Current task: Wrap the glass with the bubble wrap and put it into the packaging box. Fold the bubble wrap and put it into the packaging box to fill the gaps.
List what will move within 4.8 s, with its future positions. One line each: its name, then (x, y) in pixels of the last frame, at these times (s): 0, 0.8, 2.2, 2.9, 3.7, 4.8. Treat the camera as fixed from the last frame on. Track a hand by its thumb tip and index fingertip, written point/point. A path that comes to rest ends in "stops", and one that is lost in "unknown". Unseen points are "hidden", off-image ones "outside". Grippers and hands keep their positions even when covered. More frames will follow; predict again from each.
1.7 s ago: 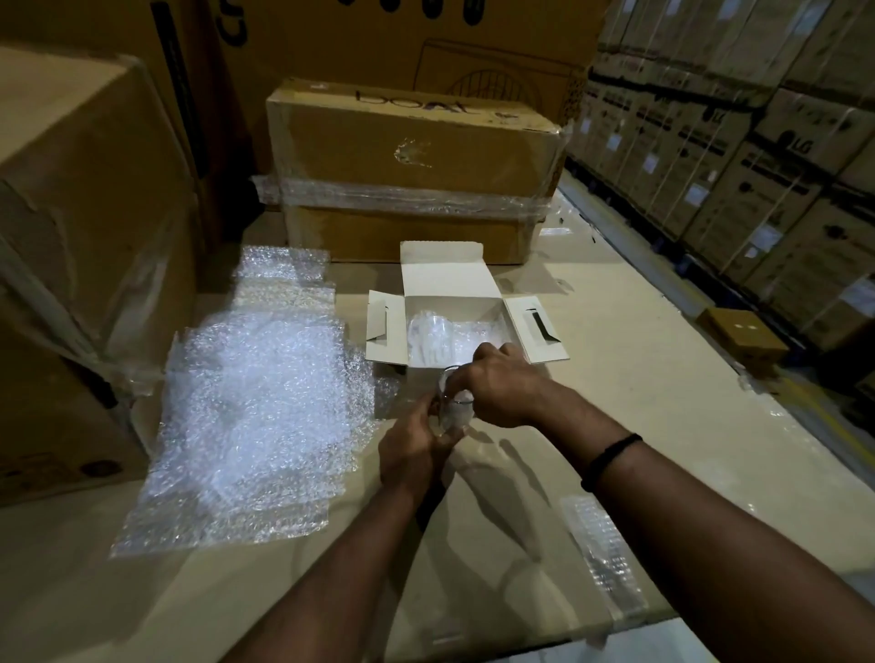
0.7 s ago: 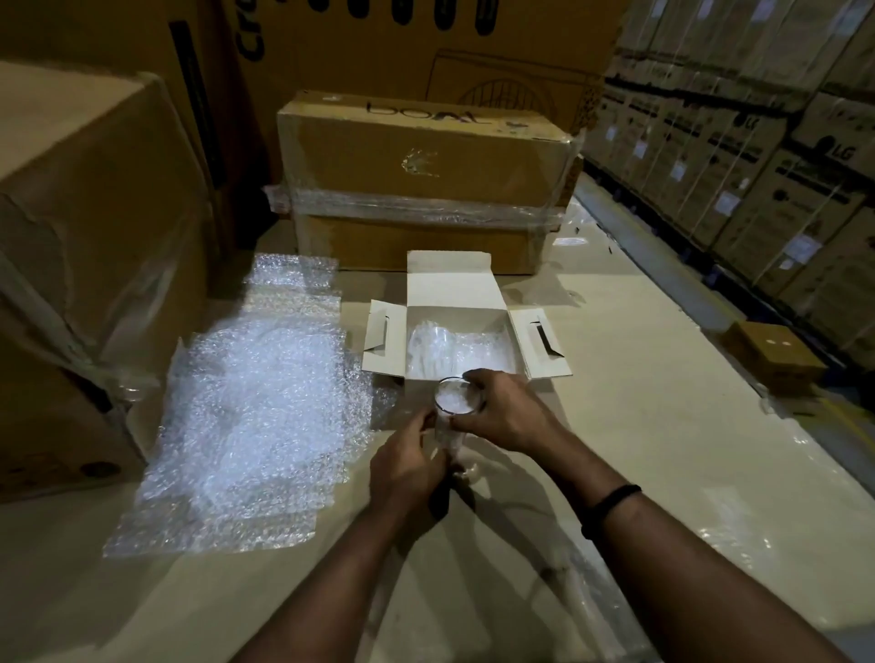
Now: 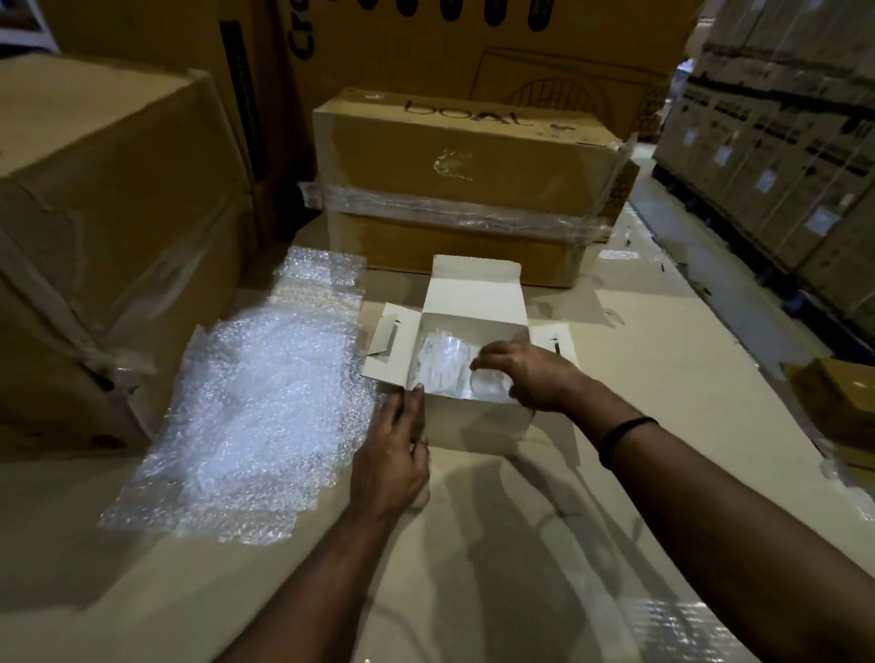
bubble wrap sheet: hidden (275, 397) (340, 415) (425, 514) (496, 518) (469, 481)
left hand: (422, 442)/(418, 384) (323, 439)/(305, 414) (276, 467)/(299, 451) (326, 491)/(336, 446) (479, 589)/(467, 482) (418, 477)/(401, 444)
right hand: (519, 389)/(475, 366) (384, 451)/(383, 433) (434, 388)/(423, 386) (477, 489)/(504, 452) (492, 458)/(506, 435) (525, 449)/(528, 441)

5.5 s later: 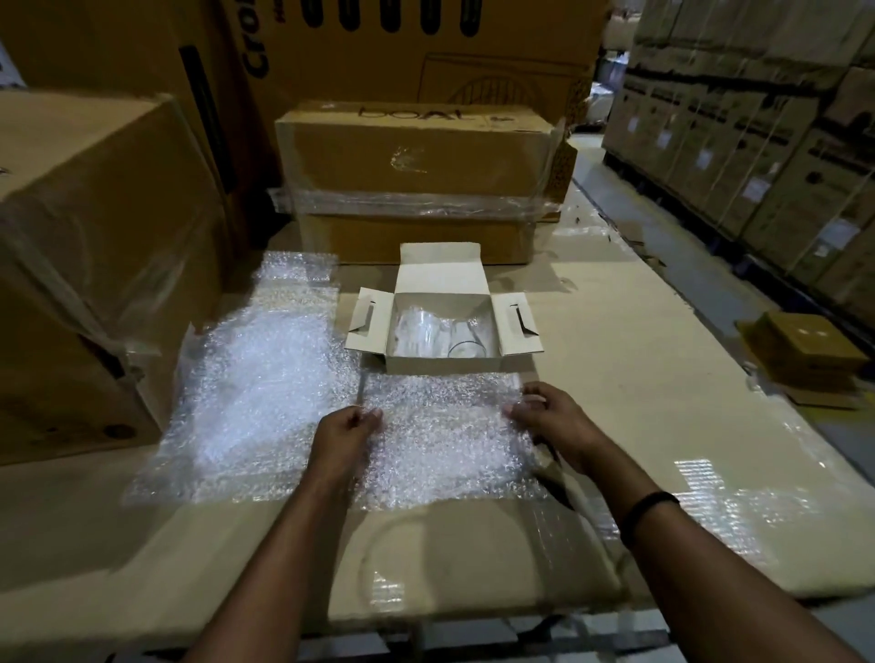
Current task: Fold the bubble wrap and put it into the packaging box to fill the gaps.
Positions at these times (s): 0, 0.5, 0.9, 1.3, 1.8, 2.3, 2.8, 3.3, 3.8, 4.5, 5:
bubble wrap sheet: (446, 440) (443, 438) (446, 454) (448, 453) (444, 458) (443, 455) (441, 318) (438, 293) (438, 306) (441, 315) (444, 314)
left hand: (378, 412)/(378, 428) (379, 429)/(373, 406) (349, 441)/(377, 435) (421, 433)/(431, 407) (406, 465)/(415, 434) (391, 462)/(391, 450) (389, 318)/(383, 301) (402, 293)/(407, 283) (404, 311)/(415, 292) (407, 316)/(409, 314) (406, 313)/(415, 302)
right hand: (505, 405)/(512, 401) (508, 437)/(501, 401) (552, 436)/(508, 443) (476, 439)/(471, 405) (486, 472)/(482, 432) (498, 467)/(488, 438) (491, 316)/(494, 306) (482, 299)/(478, 292) (476, 295)/(459, 292) (484, 319)/(485, 324) (484, 322)/(485, 329)

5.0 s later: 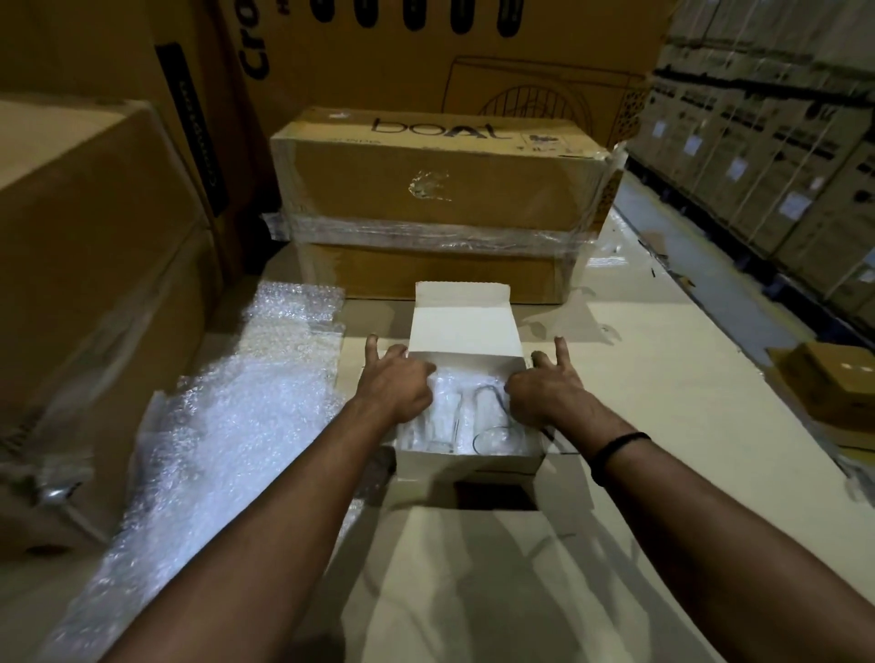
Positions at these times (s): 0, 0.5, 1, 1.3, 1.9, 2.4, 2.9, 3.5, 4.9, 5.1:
bubble wrap sheet: hidden (266, 447) (241, 473) (251, 497) (444, 598) (469, 589) (501, 629) (537, 596) (472, 566) (462, 575)
left hand: (423, 383)/(433, 365) (304, 490)/(300, 484) (261, 481)/(269, 477) (295, 544)/(306, 533) (409, 644)/(419, 585) (405, 593)/(389, 551) (413, 597)/(420, 609) (445, 633)/(467, 586) (392, 564)/(412, 541) (376, 614)/(405, 599)
right hand: (518, 397)/(518, 400) (377, 506)/(381, 497) (349, 533)/(356, 493) (297, 487)/(314, 496) (495, 525)/(487, 528) (495, 564)/(508, 503) (505, 535)/(520, 503) (582, 528)/(610, 473) (558, 530)/(534, 528) (538, 592)/(526, 571)

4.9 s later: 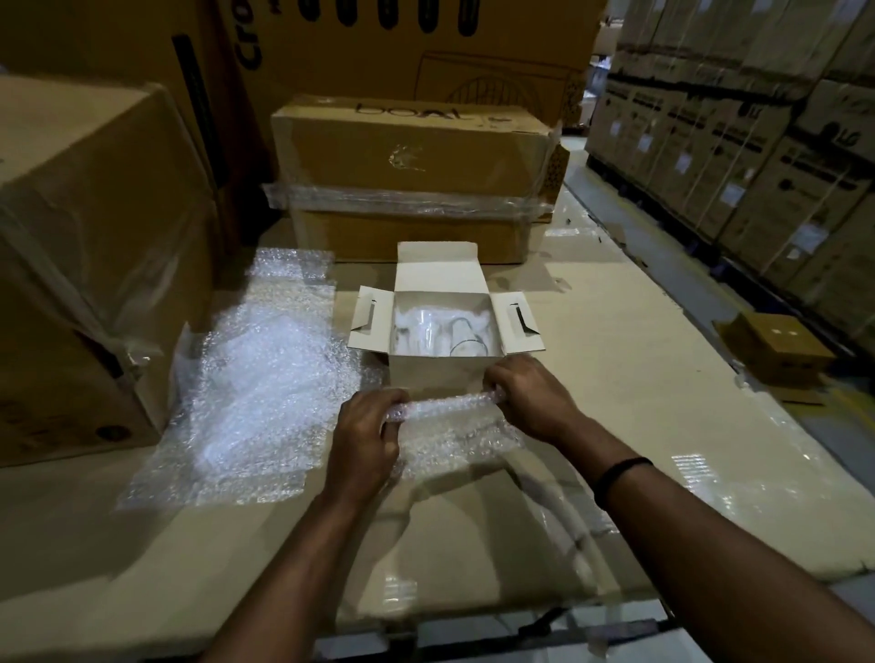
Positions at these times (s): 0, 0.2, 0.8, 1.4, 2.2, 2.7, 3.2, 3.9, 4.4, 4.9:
bubble wrap sheet: (451, 428) (444, 438) (437, 447) (439, 376) (465, 345) (454, 352) (455, 355) (444, 354) (431, 356) hidden
left hand: (391, 419)/(406, 399) (380, 462)/(402, 448) (420, 455)/(416, 417) (384, 381)/(399, 359) (427, 360)/(450, 337) (428, 366)/(417, 371) (430, 367)/(443, 351) (423, 377)/(430, 361) (415, 384)/(407, 366) (306, 428)/(301, 418)
right hand: (515, 400)/(497, 398) (501, 443)/(492, 433) (470, 441)/(472, 405) (494, 380)/(478, 360) (505, 334)/(494, 331) (499, 345)/(489, 344) (504, 351)/(478, 355) (476, 357)/(454, 346) (464, 382)/(441, 364) (383, 426)/(377, 393)

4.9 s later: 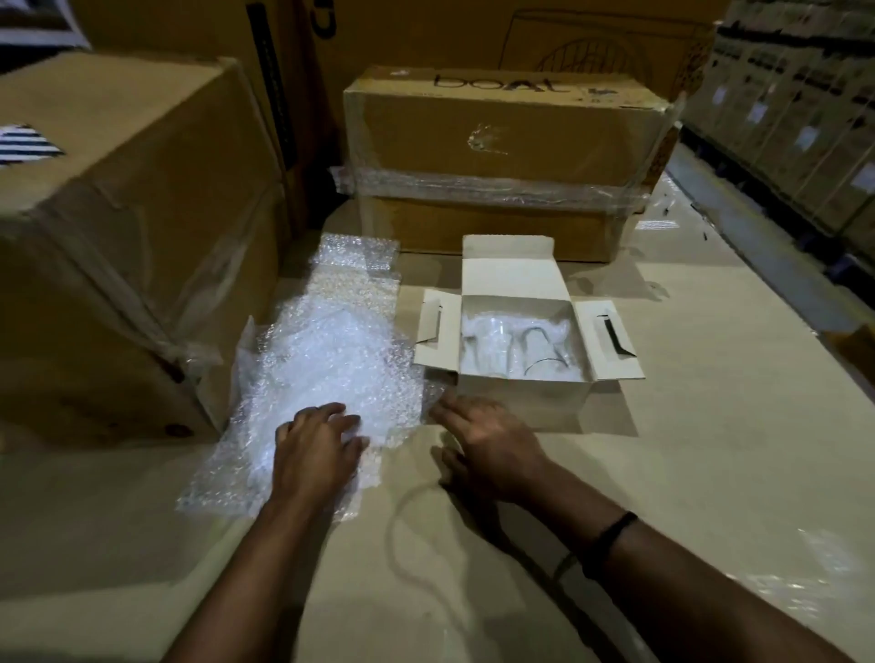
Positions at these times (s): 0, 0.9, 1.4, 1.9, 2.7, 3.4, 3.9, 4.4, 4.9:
bubble wrap sheet: (335, 372) (331, 388) (494, 445) (515, 495) (557, 503) (488, 483) (460, 499) (475, 502) (499, 509)
left hand: (361, 443)/(358, 430) (345, 450)/(307, 395) (412, 463)/(390, 412) (503, 506)/(515, 464) (589, 523)/(571, 462) (415, 474)/(422, 451) (410, 465)/(429, 427) (453, 492)/(454, 439) (467, 507)/(471, 454)
right hand: (445, 455)/(440, 415) (419, 394)/(419, 389) (604, 442)/(600, 413) (648, 485)/(712, 443) (726, 507)/(731, 492) (439, 492)/(438, 470) (475, 495)/(500, 444) (535, 467)/(567, 433) (584, 489)/(589, 477)

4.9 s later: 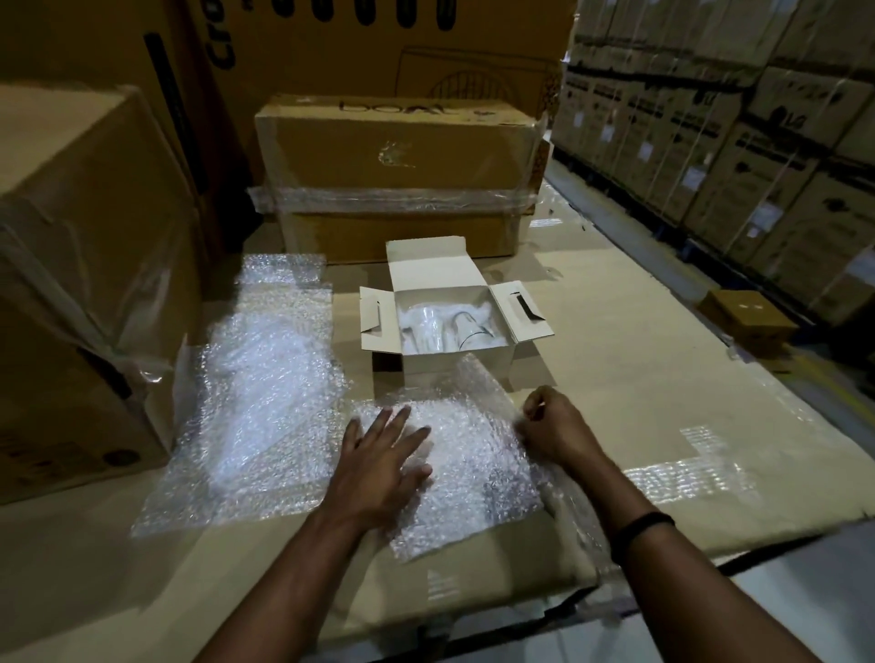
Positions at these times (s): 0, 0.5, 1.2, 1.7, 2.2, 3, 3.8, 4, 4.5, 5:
bubble wrap sheet: (458, 462) (440, 472) (420, 474) (429, 477) (451, 406) (467, 434) (458, 315) (450, 318) (457, 317) (450, 324)
left hand: (431, 462)/(426, 422) (403, 447)/(408, 425) (395, 446)/(402, 427) (402, 449)/(410, 411) (408, 414)/(412, 399) (440, 452)/(436, 416) (438, 350)/(446, 341) (437, 329)/(447, 302) (458, 336)/(458, 327) (462, 338)/(450, 363)
right hand: (523, 429)/(525, 417) (468, 414)/(468, 363) (416, 484)/(423, 435) (445, 489)/(474, 463) (514, 422)/(487, 396) (500, 455)/(516, 443) (483, 284)/(462, 280) (462, 287)/(449, 282) (463, 292)/(449, 287) (477, 314)/(446, 319)

